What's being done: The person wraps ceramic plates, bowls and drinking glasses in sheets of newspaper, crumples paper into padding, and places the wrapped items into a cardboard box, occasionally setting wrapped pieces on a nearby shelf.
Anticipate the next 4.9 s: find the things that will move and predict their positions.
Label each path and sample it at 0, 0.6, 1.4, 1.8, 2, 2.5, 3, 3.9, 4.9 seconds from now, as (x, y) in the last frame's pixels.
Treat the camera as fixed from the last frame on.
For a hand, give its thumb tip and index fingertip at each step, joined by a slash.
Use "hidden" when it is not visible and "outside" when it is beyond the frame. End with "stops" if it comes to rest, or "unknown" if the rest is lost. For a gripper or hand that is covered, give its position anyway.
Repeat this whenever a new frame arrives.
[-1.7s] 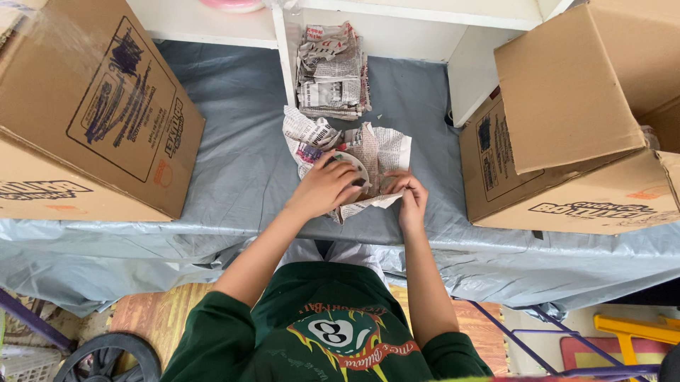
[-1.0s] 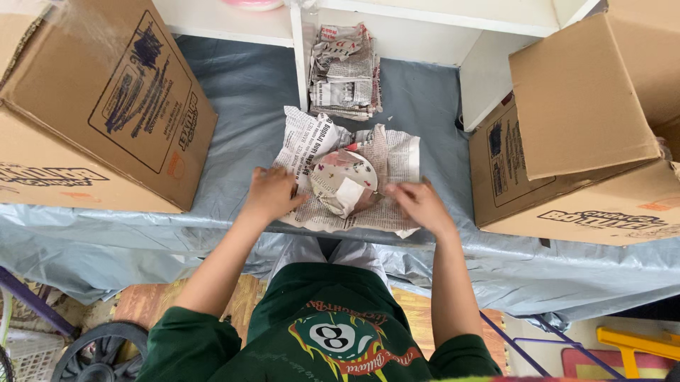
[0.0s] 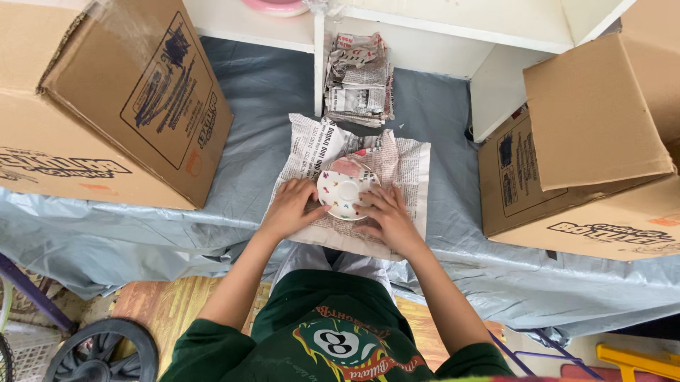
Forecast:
white patterned saucer: (347, 190) (326, 136) outside outside outside outside stops
newspaper sheet with black text: (385, 180) (345, 193) (325, 184) (329, 185) (329, 184) (341, 187) (362, 185) (363, 178) (352, 167)
left hand: (328, 210)/(310, 201) (323, 211)/(323, 189) (317, 206)/(316, 182) (317, 204)/(316, 180) (317, 204)/(317, 181) (321, 205)/(321, 179) (316, 232)/(327, 198) (321, 228)/(323, 170) (307, 160)/(299, 172)
right hand: (357, 232)/(356, 210) (354, 152)/(352, 144) outside outside outside (351, 191)/(341, 171) (402, 247)/(383, 230) (408, 171)/(405, 172) (406, 170)/(416, 146)

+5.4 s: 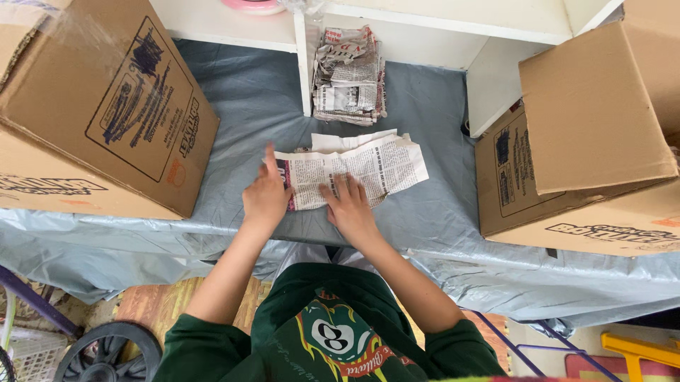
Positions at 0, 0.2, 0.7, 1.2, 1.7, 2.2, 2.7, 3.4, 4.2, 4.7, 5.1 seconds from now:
newspaper sheet with black text: (348, 168) (352, 167) (352, 175) (364, 173) (356, 166) (358, 165) (370, 149) (335, 57) (346, 67) stops
left hand: (290, 193)/(270, 156) (314, 181)/(329, 155) (344, 183)/(349, 181) (328, 192)/(339, 186) (341, 182)/(329, 158) (342, 202)/(345, 180) (312, 136)/(319, 122) (327, 132)/(322, 112) (350, 104)/(340, 71) (355, 103)/(338, 77) (355, 114)/(347, 84)
right hand: (331, 209)/(324, 184) (320, 212)/(314, 197) (355, 240)/(346, 224) (388, 180)/(384, 181) (379, 159)/(393, 145) (371, 211)/(370, 176) (395, 152)/(394, 145) (338, 36)/(339, 25) (321, 66)/(325, 46) (325, 64)/(328, 42) (369, 137)/(376, 100)

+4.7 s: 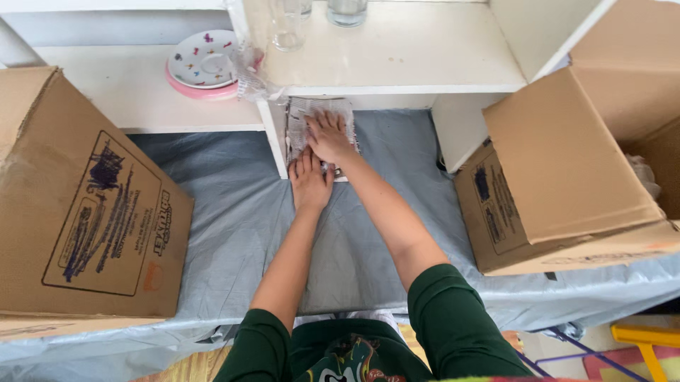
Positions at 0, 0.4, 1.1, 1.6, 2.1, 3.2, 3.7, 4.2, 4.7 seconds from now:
newspaper sheet with red and blue print: hidden hidden hidden hidden hidden (474, 234) (335, 235) (336, 245) (349, 243)
small newspaper wad: hidden hidden hidden hidden hidden (492, 212) (337, 222) (336, 229) (333, 224)
open cardboard box: (584, 170) (584, 170) outside outside outside (599, 195) stops
left hand: (335, 162)/(313, 139) (337, 174)/(324, 146) outside outside outside (394, 231)/(443, 204) (313, 239)/(314, 229) (321, 256)/(311, 238) (346, 257)/(336, 244)
right hand: (298, 129)/(298, 107) (359, 210)/(360, 174) (618, 160)/(606, 129) (547, 194)/(533, 161) (559, 203)/(536, 171) (531, 291)/(551, 285) (358, 253)/(356, 247) (369, 255)/(354, 247) (361, 259)/(363, 244)

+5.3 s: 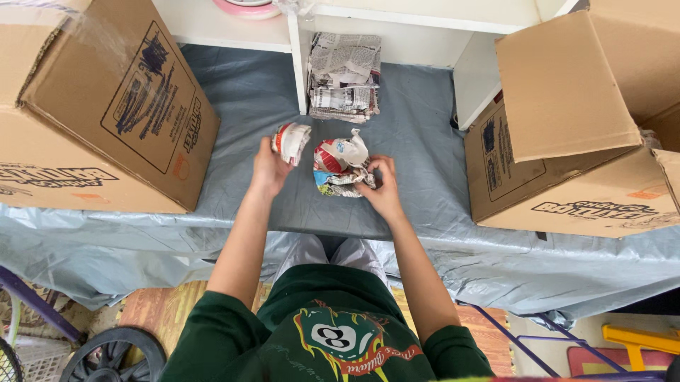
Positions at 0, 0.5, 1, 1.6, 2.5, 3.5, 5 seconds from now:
fluted ceramic bowl: hidden hidden (338, 155) (337, 161) (430, 149) stops
newspaper sheet with red and blue print: (342, 167) (349, 162) (333, 168) (307, 167) (348, 180) (329, 198) (340, 205)
small newspaper wad: (291, 141) (293, 150) (289, 142) (284, 133) (284, 133) (279, 111) (333, 170)
left hand: (271, 132)/(290, 129) (304, 149)/(292, 135) (279, 157)/(277, 147) (281, 182)/(255, 155) (318, 183)/(306, 161) (307, 188)/(292, 159) (328, 200)/(324, 166)
right hand: (360, 180)/(372, 170) (380, 166)/(394, 157) (388, 182)/(394, 163) (355, 189)/(353, 173) (420, 169)/(435, 165) (303, 126)/(279, 108) (344, 193)/(345, 172)

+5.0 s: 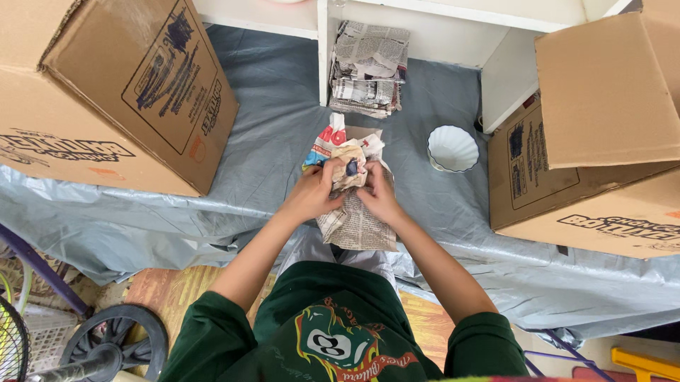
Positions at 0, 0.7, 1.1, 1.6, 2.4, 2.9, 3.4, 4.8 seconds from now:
fluted ceramic bowl: (453, 150) (453, 150) (453, 150) (453, 150) (453, 150) (453, 150) (453, 150) (436, 134)
newspaper sheet with red and blue print: (354, 202) (354, 196) (368, 165) (358, 156) (368, 61) (358, 63) (362, 71) (366, 57)
small newspaper wad: (350, 166) (354, 185) hidden hidden hidden hidden hidden hidden
left hand: (343, 195)/(341, 160) (341, 203)/(351, 186) (344, 180)/(343, 170) (329, 151)/(324, 150) (333, 104)/(328, 89) (352, 121)/(358, 100) (363, 114)/(355, 87) (362, 119)/(360, 89)
right hand: (358, 190)/(362, 168) (388, 258)/(362, 228) (393, 153)/(395, 147) (336, 200)/(338, 160) (397, 29)/(403, 30) (345, 41)/(343, 23) (336, 66)/(344, 37) (421, 158)/(427, 151)

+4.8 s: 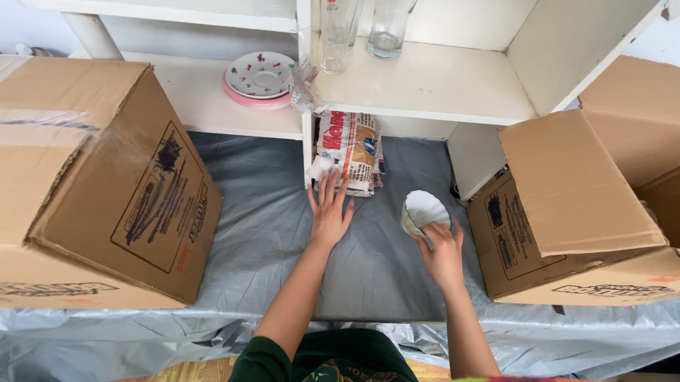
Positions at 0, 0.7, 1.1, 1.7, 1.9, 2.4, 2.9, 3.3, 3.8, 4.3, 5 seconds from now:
fluted ceramic bowl: (425, 214) (230, 50) (256, 50) (256, 61) stops
open cardboard box: (590, 202) (590, 202) (590, 202) (590, 202) (590, 202) (590, 202) outside outside outside outside (678, 233)
crumpled gray newspaper bundle: hidden hidden hidden hidden hidden hidden (597, 227) (598, 221) (630, 218) (639, 219) outside
left hand: (351, 203)/(347, 176) (337, 205)/(334, 185) (335, 198)/(333, 180) (336, 197)/(318, 169) (342, 204)/(328, 176) (521, 245)/(529, 219) outside outside outside outside outside
right hand: (414, 238)/(419, 231) (240, 90)/(224, 73) (255, 73)/(247, 65) (226, 86)/(215, 52) (248, 199)/(225, 162) outside (645, 257)/(635, 209) (599, 246)/(594, 215) (580, 232)/(571, 222) (632, 212)/(632, 190) outside

